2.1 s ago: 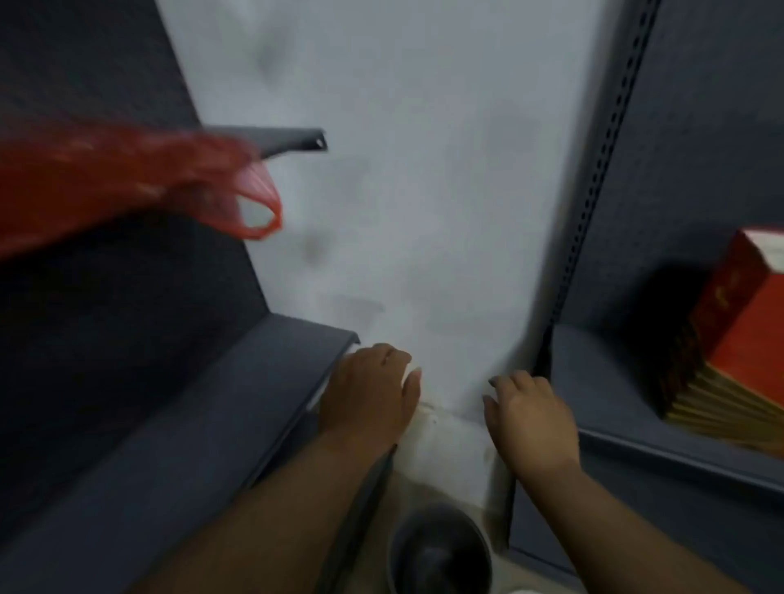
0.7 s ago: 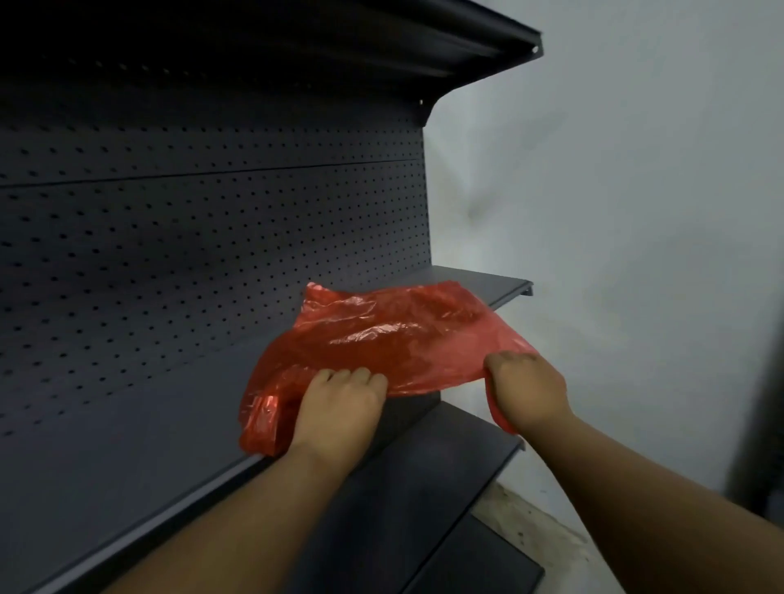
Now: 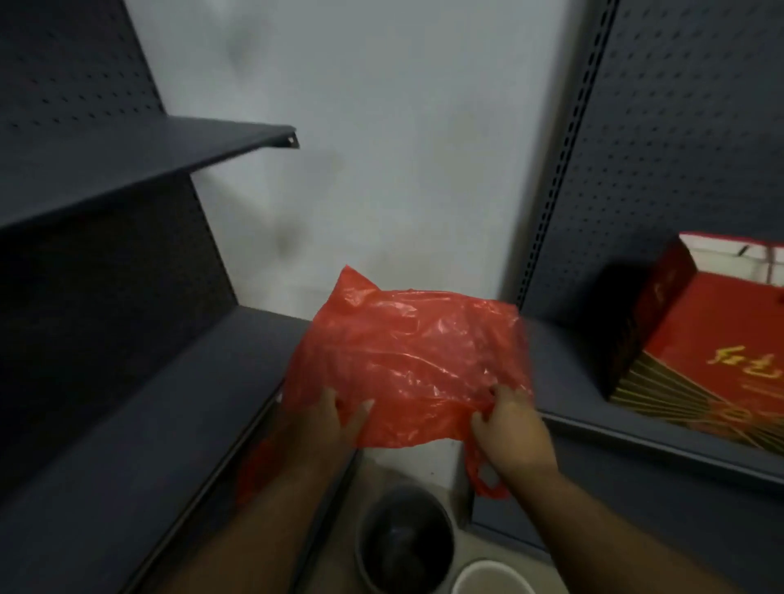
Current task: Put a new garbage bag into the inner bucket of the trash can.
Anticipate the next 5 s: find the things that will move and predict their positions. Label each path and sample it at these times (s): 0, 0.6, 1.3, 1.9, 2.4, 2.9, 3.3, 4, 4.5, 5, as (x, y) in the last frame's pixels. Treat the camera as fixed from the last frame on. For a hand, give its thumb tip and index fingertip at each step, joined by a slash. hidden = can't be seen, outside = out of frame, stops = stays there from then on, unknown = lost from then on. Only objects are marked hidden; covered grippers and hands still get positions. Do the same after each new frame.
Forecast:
red plastic garbage bag: (404, 367) (421, 507) (399, 539) (394, 556) (401, 541) (411, 547) (420, 549) (391, 567) (415, 542) (412, 542)
left hand: (369, 396)/(342, 398) (380, 500)/(384, 516) (369, 520)/(368, 530) (364, 540)/(362, 550) (376, 516)/(376, 526) (387, 544)/(392, 518) (401, 542)/(399, 539) (396, 546)/(389, 555) (390, 492)/(386, 487) (397, 539)/(388, 530)
right hand: (478, 409)/(486, 393) (461, 505)/(471, 487) (421, 524)/(437, 484) (413, 518)/(421, 520) (451, 533)/(441, 514) (444, 528)/(441, 535) (451, 523)/(447, 522) (442, 578)/(431, 578) (435, 586)/(434, 584) (423, 546)/(421, 511)

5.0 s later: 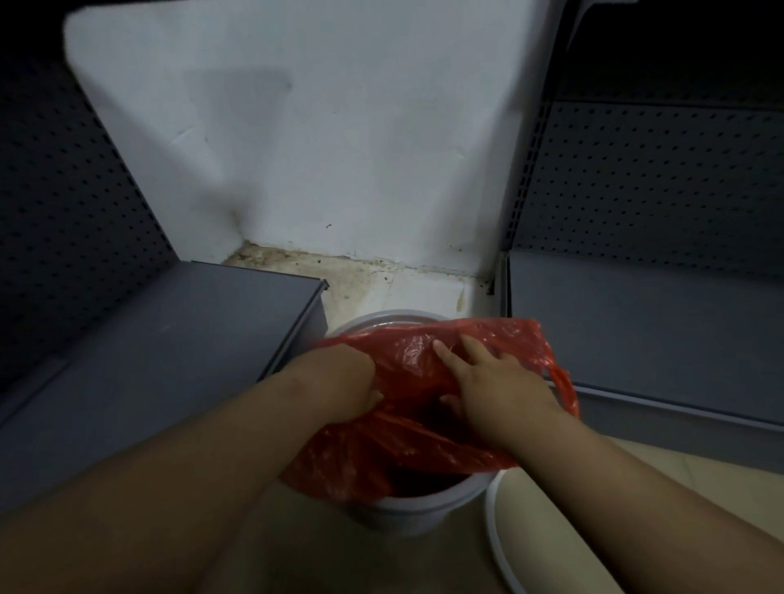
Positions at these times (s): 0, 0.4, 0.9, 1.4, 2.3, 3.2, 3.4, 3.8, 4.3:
red plastic garbage bag: (414, 404) (393, 382) (391, 392) (398, 404) (381, 382) (383, 391) (380, 397) (380, 395) (388, 391)
gray trash bucket: (408, 435) (406, 420) (407, 423) (406, 436) (396, 419) stops
left hand: (384, 385)/(364, 380) (345, 370)/(344, 312) (341, 360)/(356, 315) (332, 359)/(349, 312) (326, 446)/(331, 385) (371, 473)/(371, 392) (366, 487)/(364, 401) (347, 478)/(319, 393) (294, 353)/(289, 345)
right hand: (440, 391)/(429, 333) (432, 338)/(419, 313) (415, 323)/(417, 303) (475, 368)/(463, 360) (465, 399)/(476, 339) (444, 458)/(443, 383) (450, 472)/(456, 390) (479, 447)/(498, 370) (458, 335)/(469, 319)

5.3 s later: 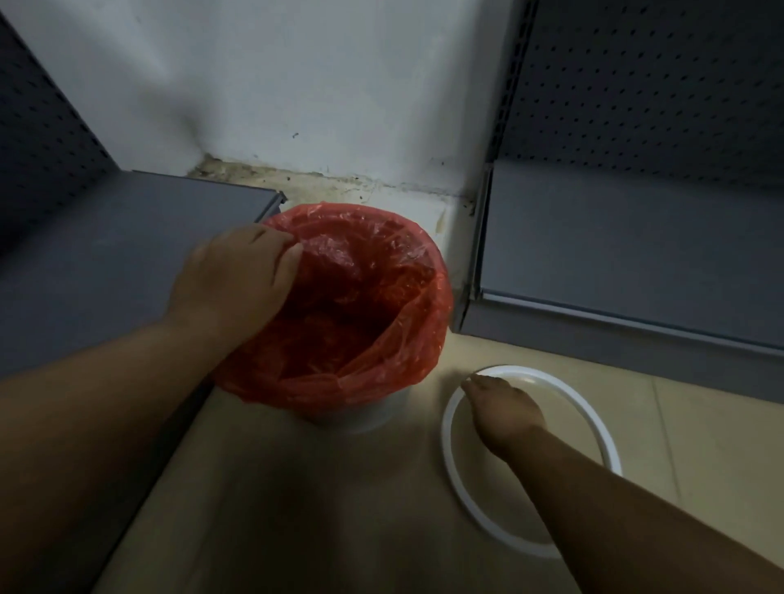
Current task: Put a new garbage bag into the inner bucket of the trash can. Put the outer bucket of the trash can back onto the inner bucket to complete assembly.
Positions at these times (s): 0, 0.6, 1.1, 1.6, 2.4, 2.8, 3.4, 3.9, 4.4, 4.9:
white plastic trash can ring: (530, 461) (534, 459) (495, 499) (452, 456) (337, 293) (346, 304) (338, 308) stops
left hand: (299, 240)/(286, 235) (295, 238)/(287, 236) (296, 237)/(289, 236) (216, 201)/(236, 208) (186, 201)/(235, 232) (231, 236)/(236, 237) (251, 257)/(251, 232) (267, 253)/(264, 226) (279, 262)/(272, 231) (270, 251)/(270, 225)
right hand: (479, 399)/(464, 375) (441, 420)/(437, 412) (461, 397)/(447, 393) (464, 299)/(452, 288) (422, 237)/(431, 254) (422, 221)/(428, 236) (389, 226)/(398, 217) (367, 229)/(395, 227) (361, 240)/(392, 220) (374, 239)/(402, 214)

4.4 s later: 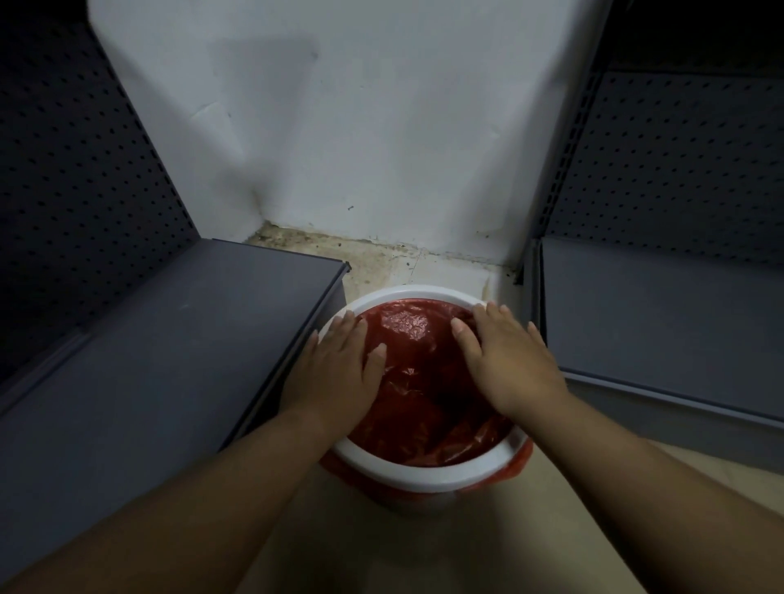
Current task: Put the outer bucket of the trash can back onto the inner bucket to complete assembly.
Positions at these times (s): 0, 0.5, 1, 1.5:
white plastic trash can ring: (423, 387) (424, 385) (421, 376) (425, 363)
left hand: (379, 339)/(365, 308) (379, 332)/(367, 304) (378, 330)/(368, 305) (364, 305)/(355, 287)
right hand: (457, 323)/(474, 300) (472, 323)/(488, 297) (460, 328)/(479, 300) (463, 305)/(484, 283)

